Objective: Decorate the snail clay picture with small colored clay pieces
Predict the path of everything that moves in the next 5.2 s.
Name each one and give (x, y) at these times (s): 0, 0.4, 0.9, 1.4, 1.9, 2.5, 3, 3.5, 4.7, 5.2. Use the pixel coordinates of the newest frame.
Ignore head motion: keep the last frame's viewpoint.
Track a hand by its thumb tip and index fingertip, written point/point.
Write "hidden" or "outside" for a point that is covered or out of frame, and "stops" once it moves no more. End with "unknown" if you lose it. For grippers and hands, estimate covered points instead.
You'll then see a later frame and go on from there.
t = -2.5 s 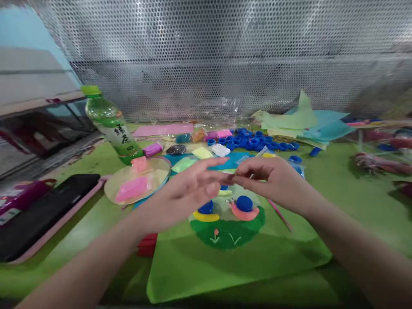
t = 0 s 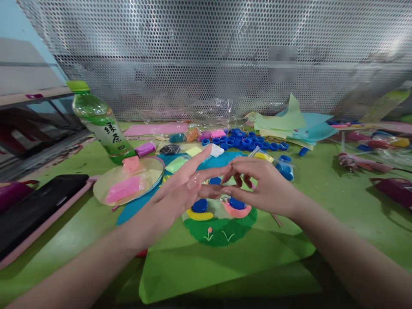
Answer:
tiny light green clay strip: hidden hidden (229, 184) (225, 199) (227, 202) (225, 195) (220, 193) (216, 195) hidden hidden
left hand: (195, 169)/(208, 145) (190, 150)/(206, 140) (212, 175)/(208, 151) (222, 184)/(219, 169) (229, 208)/(226, 172) (224, 199)/(223, 169) (224, 197)/(221, 169) (225, 196)/(223, 173) (224, 216)/(243, 199) unknown
right hand: (221, 189)/(227, 186) (229, 181)/(230, 182) (227, 182)/(230, 182) (224, 192)/(226, 195) (226, 195)/(219, 193) (222, 199)/(221, 196) (219, 200)/(218, 194) (217, 199)/(223, 198) (250, 151)/(248, 161) (268, 146)/(264, 150)

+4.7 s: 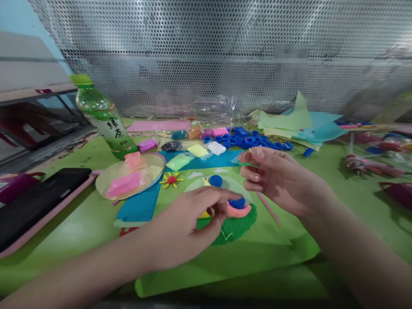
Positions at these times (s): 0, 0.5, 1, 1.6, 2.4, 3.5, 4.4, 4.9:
right hand: (251, 150)/(249, 159) (271, 145)/(266, 149) (248, 160)/(243, 163) (230, 174)/(225, 175) (220, 191)/(219, 158) (223, 207)/(218, 158) (219, 216)/(213, 169) (220, 233)/(206, 175)

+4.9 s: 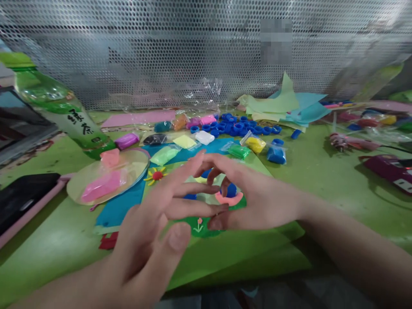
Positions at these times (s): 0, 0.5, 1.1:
left hand: (191, 230)/(190, 162) (213, 260)/(222, 200) (181, 174)/(210, 166)
right hand: (208, 229)/(189, 167) (207, 244)/(185, 172) (214, 223)/(198, 146)

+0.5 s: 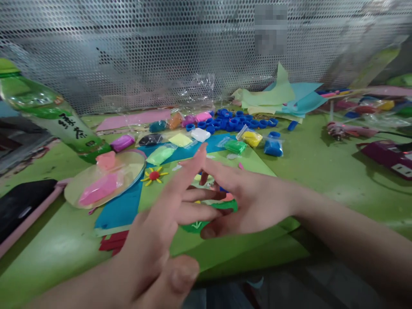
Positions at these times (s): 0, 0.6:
left hand: (204, 254)/(213, 195) (169, 171)/(205, 162)
right hand: (202, 239)/(178, 170) (209, 219)/(189, 142)

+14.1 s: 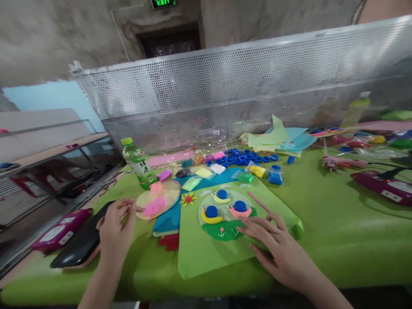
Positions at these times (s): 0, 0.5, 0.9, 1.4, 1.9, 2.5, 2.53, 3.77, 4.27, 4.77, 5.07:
light green clay in clear bag: (191, 183) (191, 183) (191, 183) (216, 190) (214, 190) (218, 192) (218, 192) (222, 193) hidden hidden hidden
left hand: (133, 206)/(138, 208) (171, 202)/(169, 194) (198, 179)/(191, 176) (223, 195)/(218, 174) (224, 195)/(217, 176) (228, 199)/(220, 178) (227, 198)/(219, 177) (222, 193)/(226, 181) unknown
right hand: (255, 240)/(240, 229) (261, 222)/(245, 201) (228, 175)/(222, 172) (226, 181)/(224, 180) (225, 188)/(222, 186) (229, 189)/(227, 190) (229, 187)/(227, 189) (222, 191)/(221, 192) (221, 183)/(217, 182) (223, 196)/(219, 192) (223, 194)/(223, 195)

